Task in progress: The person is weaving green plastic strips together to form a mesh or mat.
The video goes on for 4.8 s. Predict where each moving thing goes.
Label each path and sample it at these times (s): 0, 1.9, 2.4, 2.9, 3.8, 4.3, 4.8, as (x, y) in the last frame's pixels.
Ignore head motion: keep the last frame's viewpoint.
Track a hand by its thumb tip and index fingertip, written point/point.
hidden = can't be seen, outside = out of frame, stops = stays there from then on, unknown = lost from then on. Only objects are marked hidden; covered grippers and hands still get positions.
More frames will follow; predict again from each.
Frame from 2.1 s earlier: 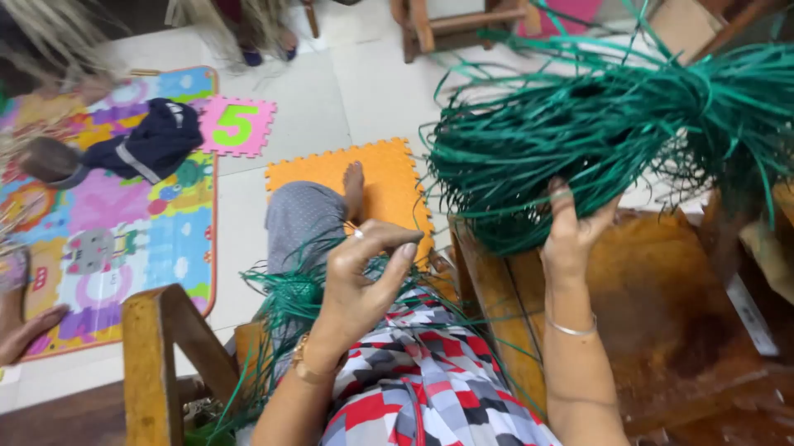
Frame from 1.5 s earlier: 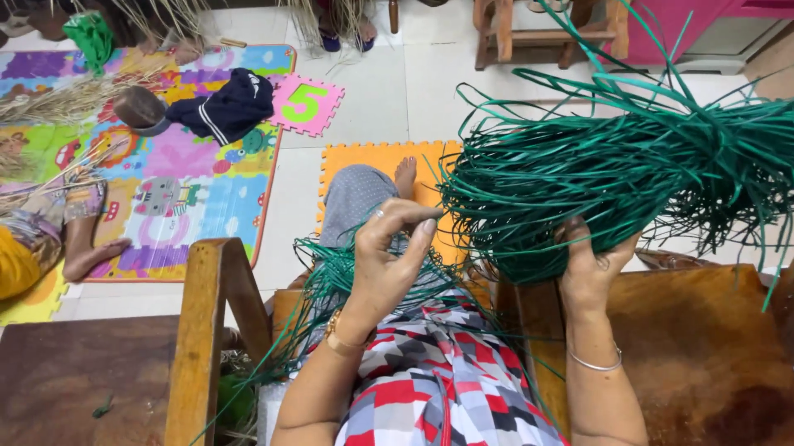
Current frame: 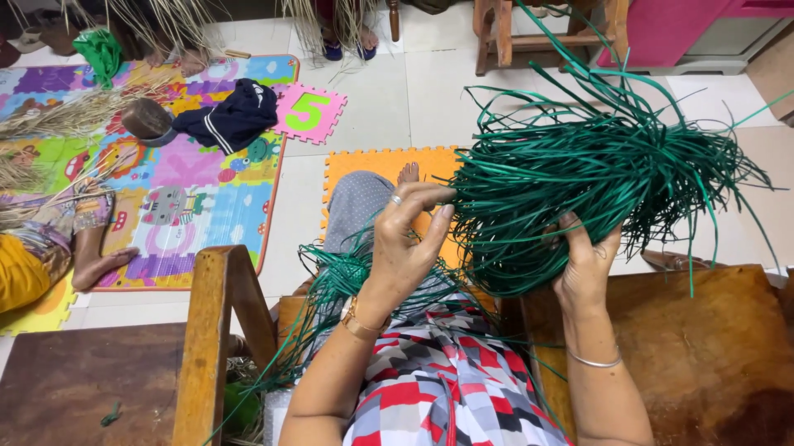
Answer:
single green strip: hidden hidden (203, 269) (275, 232) (367, 185) (365, 202) (335, 212)
left hand: (448, 204)/(454, 189) (333, 218)/(332, 221) (64, 258)/(58, 257) (380, 246)/(380, 243) (296, 250)/(295, 255) (276, 275)/(275, 273) (311, 234)/(312, 241)

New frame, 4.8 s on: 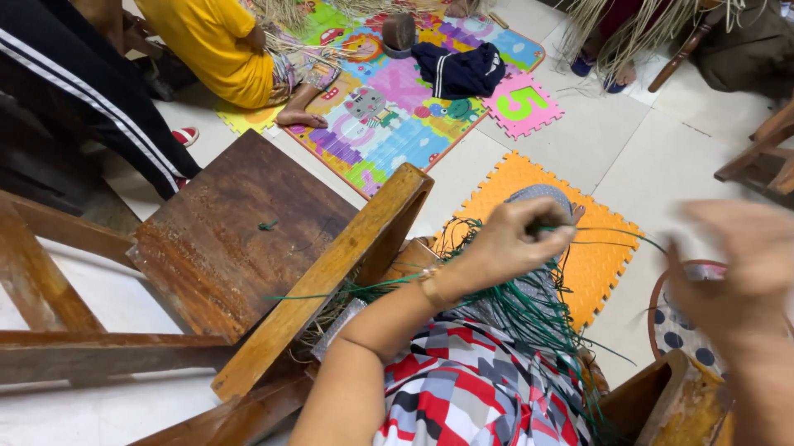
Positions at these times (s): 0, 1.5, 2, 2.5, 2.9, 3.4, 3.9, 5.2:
single green strip: (614, 230) (599, 210) (616, 244) (567, 232) (555, 244) (610, 232) (564, 222) (663, 188)
left hand: (571, 232)/(565, 237) (484, 231)/(482, 230) (477, 244)/(478, 242) (538, 243)/(533, 251) (548, 247)/(542, 253) (500, 243)/(503, 248) (524, 230)/(531, 222) (463, 171)/(461, 169)

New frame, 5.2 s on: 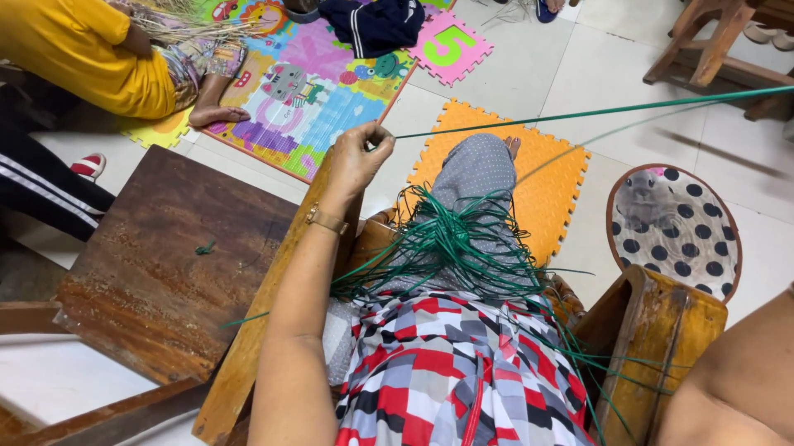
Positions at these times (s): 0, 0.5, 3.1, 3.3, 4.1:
single green strip: (595, 113) (564, 103) (544, 238) (549, 242) (446, 175)
left hand: (395, 140)/(394, 138) (444, 133)/(444, 115) (378, 145)/(380, 154) (379, 146)/(380, 152) (215, 162)/(208, 149)
right hand: (779, 118)/(771, 120) (582, 131)/(577, 130) unknown

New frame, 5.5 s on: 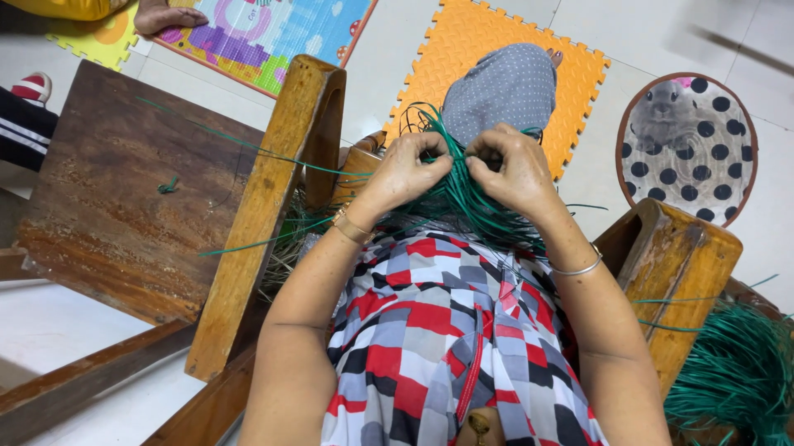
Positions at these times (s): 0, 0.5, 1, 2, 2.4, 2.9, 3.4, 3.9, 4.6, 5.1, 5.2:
partly woven green strip piece: (459, 180) (460, 180) (466, 183) (459, 190) (462, 157) (471, 167) (474, 167) (477, 180) (473, 160) (481, 167) (474, 164)
left hand: (452, 158)/(450, 162) (453, 159)/(453, 163) (450, 164)/(450, 167) (458, 167)/(461, 169) (454, 135)/(441, 143) (461, 141)/(450, 143) (474, 146)/(476, 149) (483, 160)/(474, 162) (471, 128)/(468, 135) (474, 143)/(467, 154) (467, 143)/(444, 164)
right hand: (470, 164)/(471, 157) (471, 175)/(470, 153) (481, 148)/(469, 150) (465, 182)/(464, 179) (456, 116)/(459, 117) (473, 133)/(489, 137) (484, 159)/(484, 152) (483, 142)/(482, 137) (457, 189)/(481, 144) (512, 204)/(507, 200) (684, 211)/(683, 225)

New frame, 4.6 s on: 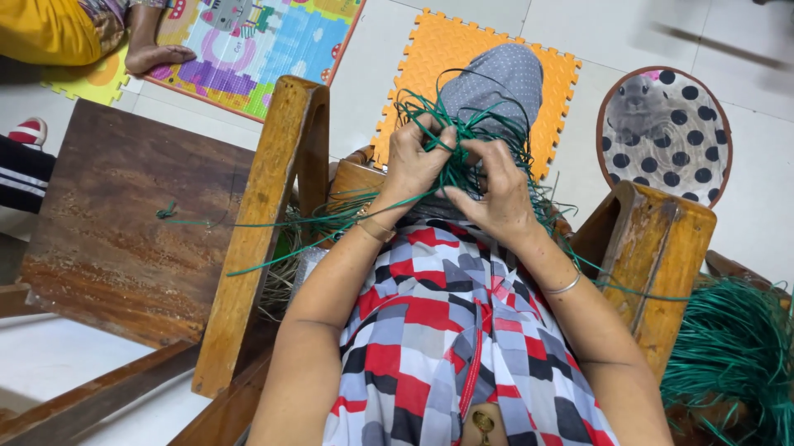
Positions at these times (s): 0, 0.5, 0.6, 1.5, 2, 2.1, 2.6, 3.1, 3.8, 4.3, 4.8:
large tied bundle of green strips: (734, 353) (734, 353) (734, 353) (734, 353) (734, 353) (734, 353) outside outside outside outside outside
partly woven green strip piece: (457, 161) (465, 167) (459, 164) (463, 173) (468, 177) (472, 176) stops
left hand: (451, 131)/(449, 138) (455, 144)/(450, 155) (448, 144)/(429, 166) (463, 160)/(450, 173) (456, 152)/(431, 181) (455, 144)/(429, 173) (531, 190)/(534, 182) (621, 238)/(630, 233) (663, 213)/(679, 210) (668, 211)/(672, 209) (658, 214)/(651, 221)
right hand: (443, 187)/(460, 143) (495, 196)/(491, 194) (652, 187)/(653, 200) (459, 224)/(471, 223) outside outside (761, 363)/(759, 372) outside (731, 235)/outside (707, 216)/(783, 222) (696, 215)/(757, 215)

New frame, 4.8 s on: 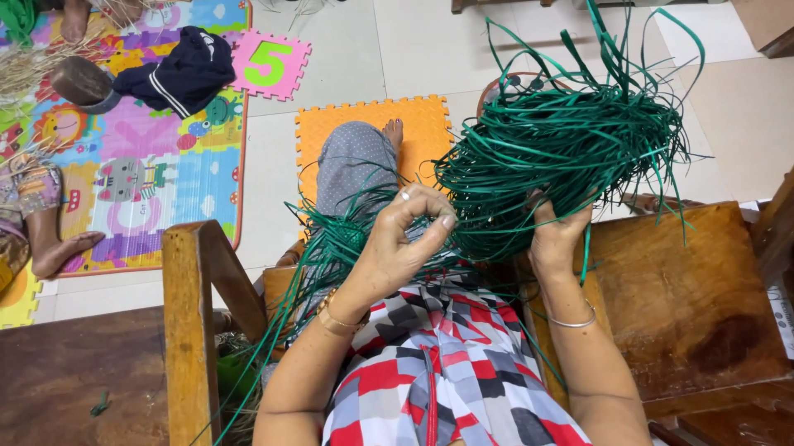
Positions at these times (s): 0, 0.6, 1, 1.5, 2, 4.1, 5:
large tied bundle of green strips: (564, 155) (563, 154) (570, 151) (571, 153) (572, 151) (565, 292) (565, 292)
single green strip: hidden hidden hidden hidden hidden (348, 106) (345, 143)
left hand: (451, 220)/(452, 226) (454, 220)/(455, 228) (474, 192)/(476, 187) (475, 193)/(476, 192) (476, 196)/(474, 201) (351, 203)/(354, 203) (256, 151)/(262, 152)
right hand: (528, 192)/(563, 174) (531, 189)/(568, 165) (527, 191)/(560, 170) (529, 192)/(555, 171) (528, 195)/(556, 168) (498, 209)/(498, 171) (437, 139)/(436, 148)

